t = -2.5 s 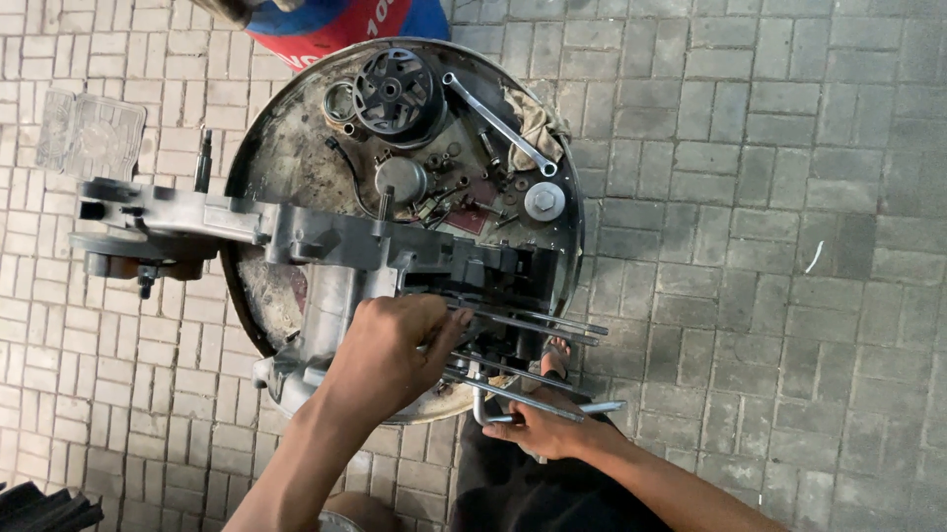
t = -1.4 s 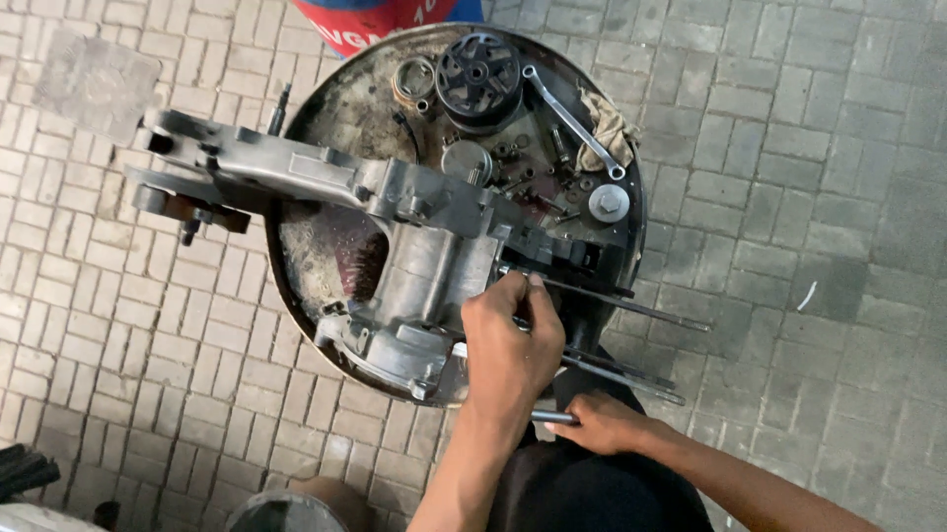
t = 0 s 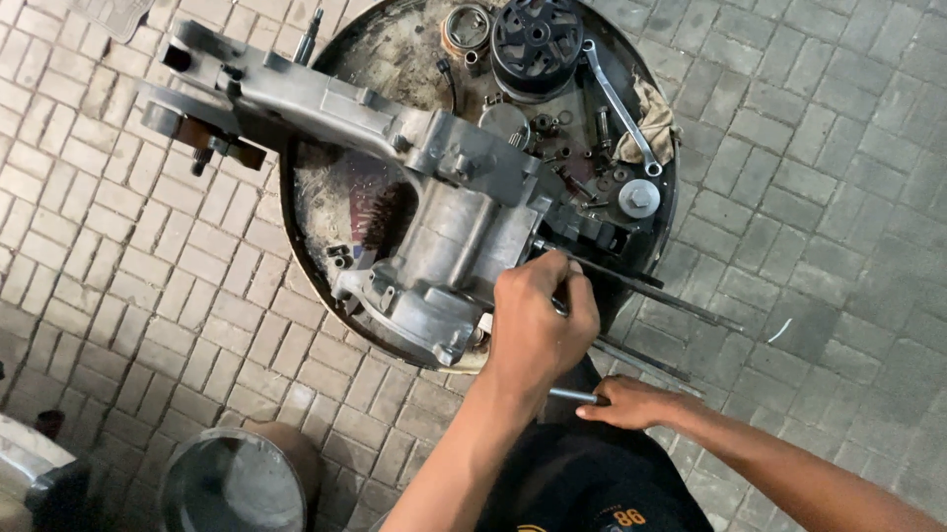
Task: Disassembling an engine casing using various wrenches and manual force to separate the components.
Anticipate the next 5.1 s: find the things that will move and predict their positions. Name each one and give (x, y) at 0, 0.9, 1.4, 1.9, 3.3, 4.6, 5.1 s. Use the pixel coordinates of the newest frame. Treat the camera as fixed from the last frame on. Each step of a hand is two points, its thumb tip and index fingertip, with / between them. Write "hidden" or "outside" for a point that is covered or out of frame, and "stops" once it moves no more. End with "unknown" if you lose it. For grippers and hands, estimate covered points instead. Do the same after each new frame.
L-shaped socket wrench: (571, 396) (583, 399) (583, 396) (594, 398) (566, 390) (573, 424) (819, 304)
silver double-ended ring wrench: (559, 304) (560, 313) (555, 318) (569, 316) (574, 276) outside (720, 351)
left hand: (569, 277)/(560, 304) (569, 274)/(561, 311) (565, 278)/(555, 317) (567, 286)/(563, 320) (631, 221)/(579, 287) outside (834, 305)/(737, 347)
right hand: (575, 411)/(609, 417) (600, 408)/(611, 416) (604, 405)/(619, 416) (613, 415)/(628, 422) (588, 393)/(601, 404) (615, 438)/(649, 458) (728, 396)/(746, 382)

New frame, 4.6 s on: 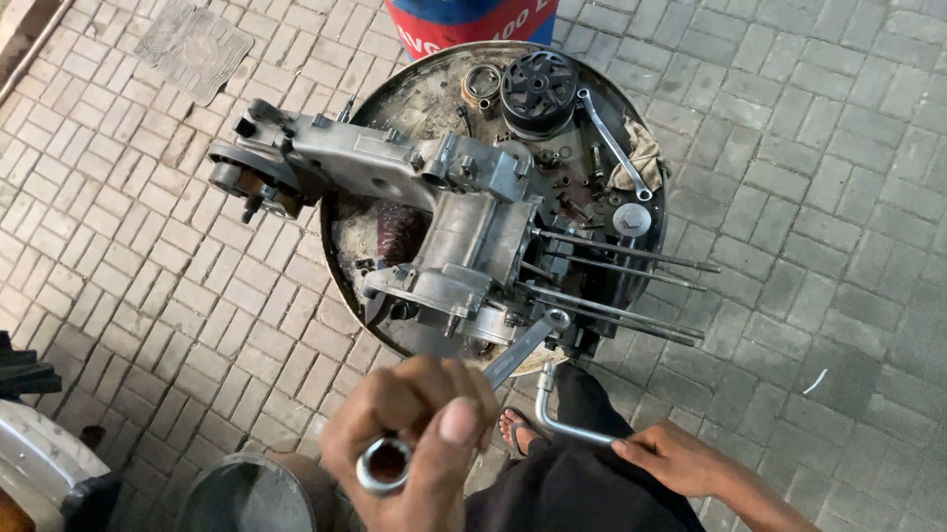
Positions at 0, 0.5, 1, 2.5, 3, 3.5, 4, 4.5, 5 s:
L-shaped socket wrench: (573, 432) (768, 282) (543, 174) (548, 369) (535, 350) (531, 354) (523, 351) (558, 373) (557, 365)
silver double-ended ring wrench: (485, 381) (632, 268) (569, 214) (646, 276) (640, 263) (641, 268) hidden hidden hidden
left hand: (460, 411)/(417, 451) (708, 225)/(649, 270) (529, 165)/(593, 184) (559, 352)/(549, 389) (551, 331)/(548, 371) (551, 332)/(543, 376) (537, 330)/(545, 369) (563, 351)/(575, 383) (560, 343)/(560, 350)
right hand: (613, 445)/(648, 468) (693, 367)/(710, 356) (599, 239)/(596, 238) (636, 294)/(647, 281) (626, 281)/(616, 277) (620, 282)/(608, 285) (653, 287)/(651, 290) (617, 262)/(639, 259) (604, 266)/(631, 258)

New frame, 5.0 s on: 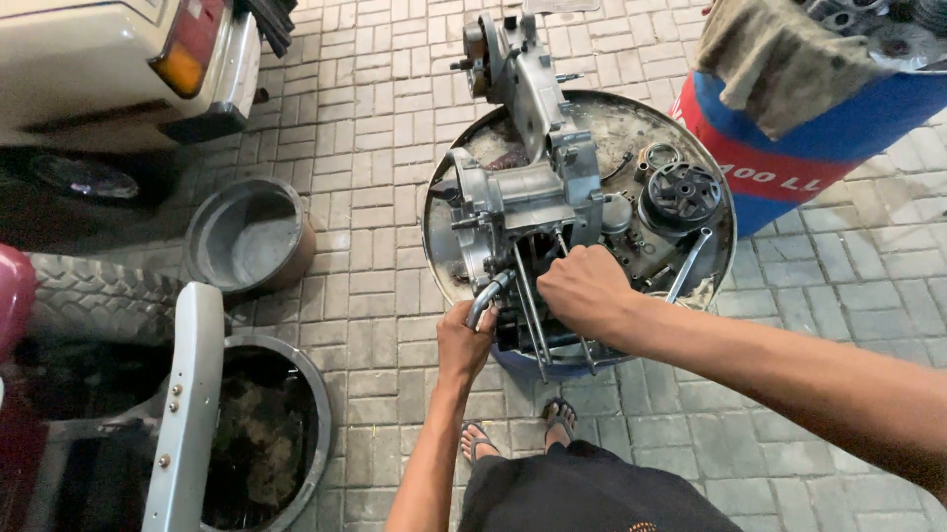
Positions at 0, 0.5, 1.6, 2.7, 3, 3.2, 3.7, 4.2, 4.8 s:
L-shaped socket wrench: (475, 315) (474, 306) (475, 307) (481, 307) (479, 310) (478, 311) (455, 329) (441, 373) (455, 375)
left hand: (492, 306)/(487, 312) (492, 312)/(490, 303) (484, 318)/(486, 307) (483, 322)/(488, 307) (485, 319)/(489, 306) (485, 318)/(490, 305) (461, 330)/(455, 326) (437, 338)/(455, 344) (444, 339)/(458, 342)
right hand: (560, 283)/(578, 299) (550, 272)/(565, 290) (555, 294)/(562, 307) (543, 307)/(569, 331) (519, 279)/(549, 305) (504, 295)/(519, 288) (509, 297)/(514, 298) (509, 291)/(509, 294) (508, 288)/(510, 289)

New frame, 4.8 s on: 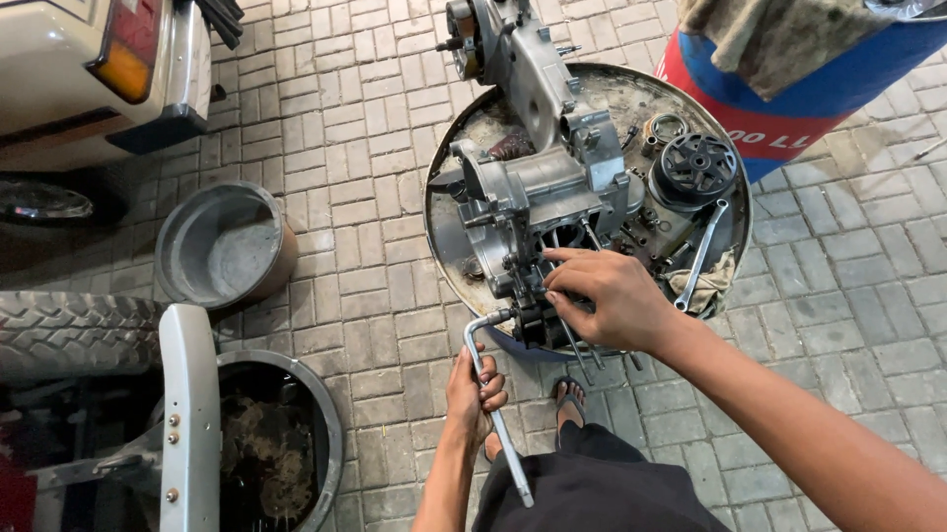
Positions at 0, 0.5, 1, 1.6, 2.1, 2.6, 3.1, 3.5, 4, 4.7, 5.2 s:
L-shaped socket wrench: (484, 384) (484, 380) (482, 365) (484, 373) (483, 366) (487, 368) (494, 378) (495, 374) (499, 384) (504, 378) (507, 375)
aluminium engine casing with long studs: (547, 154) (547, 154) (547, 154) (547, 154) (547, 170) (546, 170) (542, 176) (549, 171) (557, 184) (549, 163) (551, 155)
left hand: (467, 348)/(482, 350) (468, 345)/(487, 351) (467, 342)/(487, 340) (476, 360)/(506, 386) (487, 375)/(509, 396) (491, 377)/(509, 380) (500, 386)/(517, 389) (501, 385)/(519, 395) (505, 390)/(528, 412) (522, 402)/(537, 413) (521, 400)/(540, 411)
right hand: (549, 297)/(549, 297) (550, 299)/(550, 298) (550, 299)/(554, 300) (547, 297)/(552, 290) (550, 273)/(558, 270) (544, 251)/(552, 252) (536, 241)/(549, 242) (557, 257)/(579, 260) (559, 295)/(594, 312) (547, 243)/(558, 253) (553, 234)/(574, 246)

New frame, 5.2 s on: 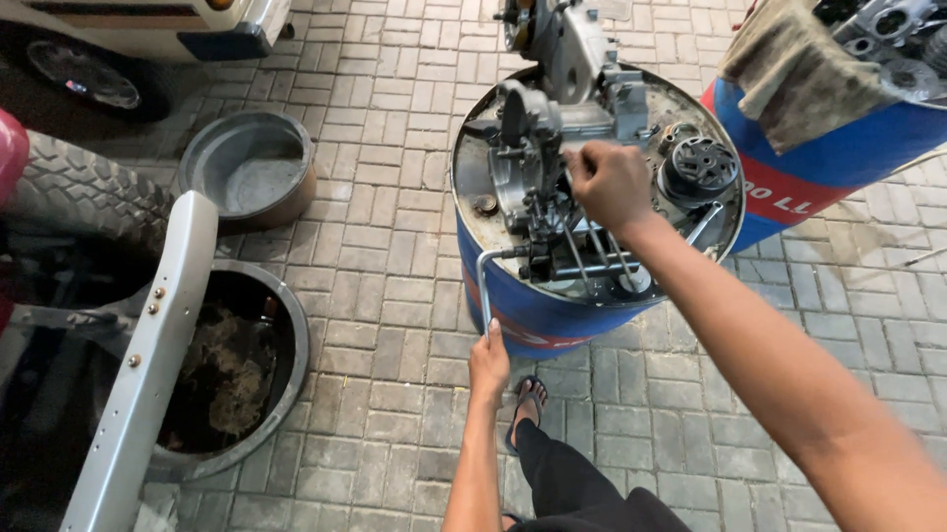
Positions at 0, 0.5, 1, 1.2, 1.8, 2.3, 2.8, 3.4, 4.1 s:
silver double-ended ring wrench: hidden hidden hidden hidden (604, 302) (616, 306) (647, 260) (602, 218) (602, 218)
left hand: (493, 324)/(506, 347) (490, 324)/(503, 350) (501, 343)/(509, 379) (495, 341)/(494, 376) stops
right hand: (562, 158)/(577, 177) (572, 204)/(595, 230) (580, 224)/(601, 255) (574, 221)/(600, 259) (614, 274)/(591, 294) (604, 304)/(597, 290) (660, 267)/(654, 284) (609, 208)/(606, 220) (604, 217)/(594, 222)

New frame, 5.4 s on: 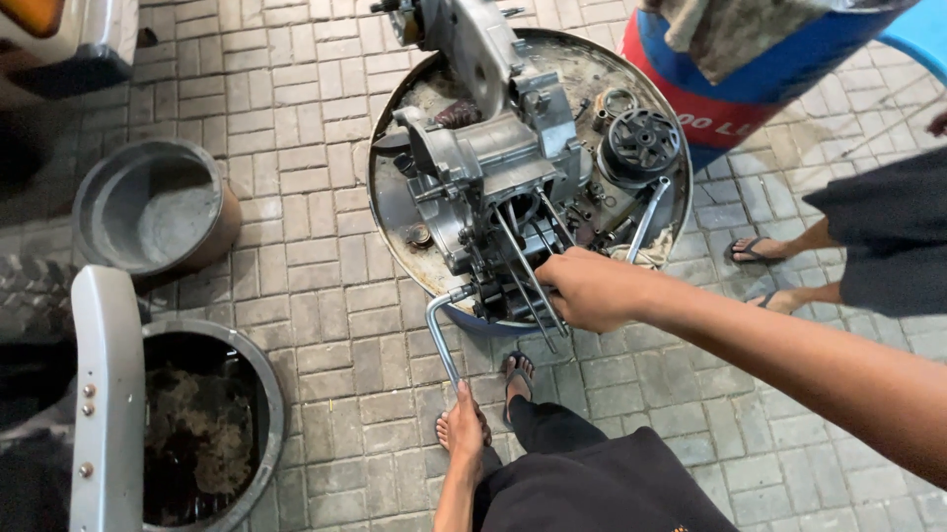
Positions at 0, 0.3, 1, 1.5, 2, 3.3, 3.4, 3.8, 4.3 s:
silver double-ended ring wrench: hidden hidden (640, 307) (447, 438) (436, 406) (500, 189) (528, 196) hidden hidden
aluminium engine casing with long studs: (496, 126) (496, 126) (496, 126) (496, 126) (496, 126) (496, 126) (513, 133) (514, 130) (502, 133)
left hand: (461, 385)/(474, 420) (466, 384)/(484, 402) (473, 398)/(473, 402) (428, 409)/(473, 429) (454, 410)/(471, 404) (445, 176)/(451, 176) (477, 172)/(486, 175) (517, 156)/(509, 182) (519, 207)/(517, 225)
right hand: (558, 295)/(565, 308) (554, 298)/(521, 251) (666, 341)/(664, 321) (460, 478)/(450, 468) (457, 412)/(468, 369) (436, 362)/(445, 387) stops

